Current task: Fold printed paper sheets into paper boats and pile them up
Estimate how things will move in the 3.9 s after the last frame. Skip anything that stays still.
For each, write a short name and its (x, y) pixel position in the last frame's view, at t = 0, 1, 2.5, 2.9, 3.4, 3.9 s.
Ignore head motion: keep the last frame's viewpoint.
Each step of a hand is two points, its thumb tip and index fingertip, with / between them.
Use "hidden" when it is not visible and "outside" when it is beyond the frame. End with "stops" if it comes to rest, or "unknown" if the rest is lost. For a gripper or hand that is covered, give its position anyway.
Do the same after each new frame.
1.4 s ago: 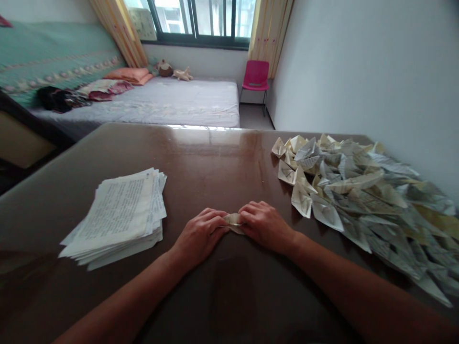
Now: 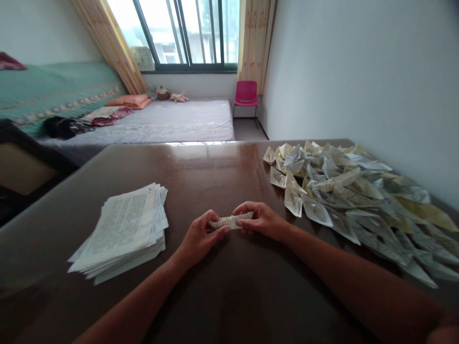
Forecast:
folded printed paper boat: (232, 222) (233, 227) (300, 201) (438, 210) hidden hidden
printed paper sheet: (120, 225) (120, 225) (120, 225) (120, 225) (120, 225) (115, 239)
left hand: (229, 229)/(217, 230) (226, 227)/(222, 229) (223, 234)/(220, 209) (213, 225)/(211, 210) (128, 261)/(129, 231) (126, 268)/(132, 240)
right hand: (237, 225)/(236, 215) (238, 228)/(236, 227) (318, 214)/(311, 208) outside/(452, 226) (311, 273)/(296, 262) (169, 261)/(167, 256)

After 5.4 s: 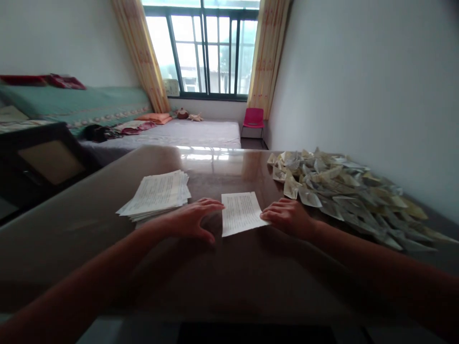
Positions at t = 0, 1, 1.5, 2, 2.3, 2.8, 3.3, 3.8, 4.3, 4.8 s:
printed paper sheet: (242, 213) (239, 207) (239, 208) (237, 205) (238, 203) (238, 202) (239, 205) (239, 204) (239, 205) (244, 215)
left hand: (214, 241)/(225, 208) (232, 201)/(236, 199) (229, 204)/(233, 201) (245, 222)/(250, 207) (244, 224)/(252, 209) (242, 223)/(251, 208) (231, 217)/(235, 211) (235, 214)/(236, 209) (227, 206)/(232, 205) (232, 214)/(241, 212)
right hand: (266, 221)/(263, 221) (253, 199)/(251, 189) (252, 198)/(250, 199) (252, 198)/(250, 198) (253, 198)/(251, 198) (254, 214)/(250, 209) (260, 217)/(259, 217) (259, 209)/(259, 211) (250, 211)/(248, 211) (253, 216)/(252, 217)

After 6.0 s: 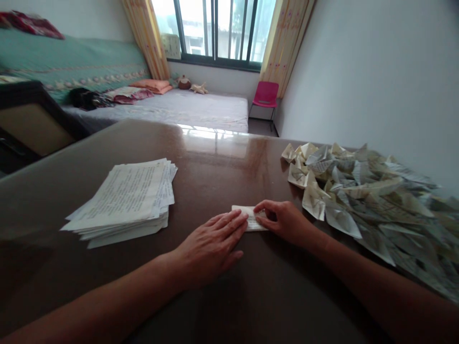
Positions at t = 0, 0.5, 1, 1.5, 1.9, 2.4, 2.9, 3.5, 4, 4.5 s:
printed paper sheet: (250, 218) (251, 217) (250, 217) (251, 217) (254, 209) (261, 224) (248, 216) (243, 213) stops
left hand: (239, 251)/(250, 224) (241, 256)/(250, 226) (241, 253)/(248, 225) (237, 235)/(237, 219) (239, 229)/(248, 206) (239, 231)/(251, 226) (241, 233)/(245, 229) (229, 236)/(239, 233) (234, 239)/(247, 230) (234, 241)/(247, 232)
right hand: (258, 218)/(255, 215) (259, 212)/(256, 209) (247, 277)/(253, 226) (260, 236)/(264, 217) (265, 217)/(258, 190) (260, 208)/(257, 190) (259, 249)/(254, 235) (257, 224)/(265, 227) (255, 224)/(265, 226) (258, 237)/(250, 231)

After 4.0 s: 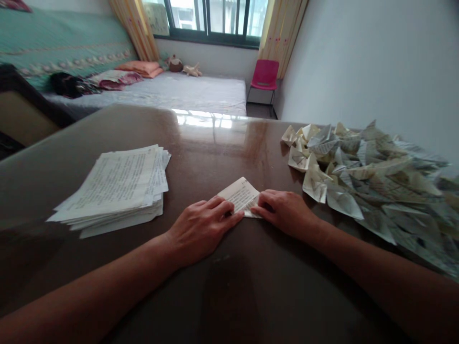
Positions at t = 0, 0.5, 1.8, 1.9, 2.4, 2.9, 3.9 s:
printed paper sheet: (241, 199) (241, 198) (240, 209) (240, 209) (242, 207) stops
left hand: (231, 224)/(245, 215) (232, 227)/(245, 217) (240, 239)/(246, 238) (238, 233)/(240, 235) (235, 213)/(227, 217) (235, 212)/(228, 214) (232, 230)/(240, 225)
right hand: (253, 209)/(264, 211) (256, 222)/(248, 216) (260, 224)/(250, 225) (258, 234)/(250, 230) (249, 224)/(252, 222) (249, 222)/(253, 221) (255, 234)/(250, 228)

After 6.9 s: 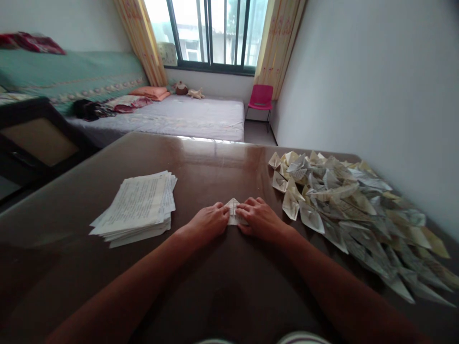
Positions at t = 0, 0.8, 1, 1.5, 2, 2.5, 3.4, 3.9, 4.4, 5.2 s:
right hand: (240, 226)/(236, 214) (244, 221)/(243, 220) (246, 220)/(245, 219) (244, 226)/(244, 217) (242, 216)/(241, 218) (244, 208)/(246, 210) (245, 207)/(246, 206) (251, 228)/(244, 215) (253, 225)/(245, 214) (243, 215)/(251, 210)

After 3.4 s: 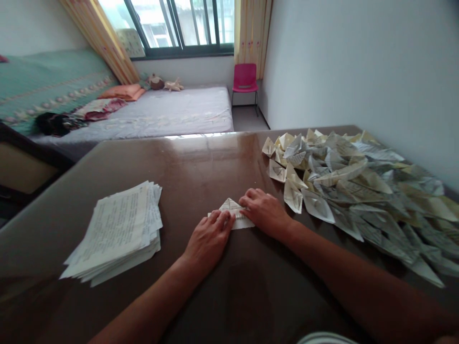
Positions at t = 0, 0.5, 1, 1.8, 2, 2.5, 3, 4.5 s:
printed paper sheet: (232, 214) (232, 214) (232, 215) (236, 219) (234, 220) (231, 212) (231, 205) (233, 206)
left hand: (227, 230)/(236, 218) (223, 231)/(232, 218) (217, 229)/(223, 219) (221, 225)/(222, 225) (223, 224)/(224, 223) (227, 216)/(224, 217) (222, 218)/(226, 209) (218, 205)/(218, 201)
right hand: (242, 209)/(243, 207) (253, 232)/(243, 217) (254, 229)/(243, 216) (241, 219)/(249, 211) (243, 217)/(245, 211) (232, 215)/(234, 201) (237, 210)/(236, 208) (247, 208)/(247, 205)

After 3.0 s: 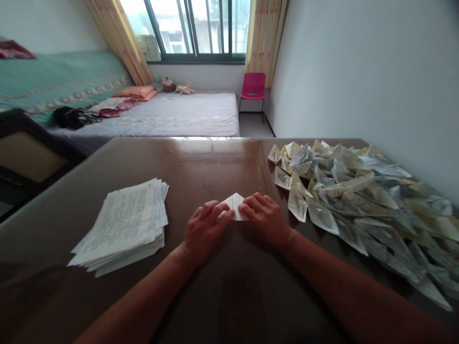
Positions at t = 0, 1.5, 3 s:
left hand: (227, 220)/(232, 211) (223, 207)/(223, 203) (236, 227)/(242, 215)
right hand: (242, 213)/(241, 211) (251, 212)/(251, 209) (248, 219)/(244, 216)

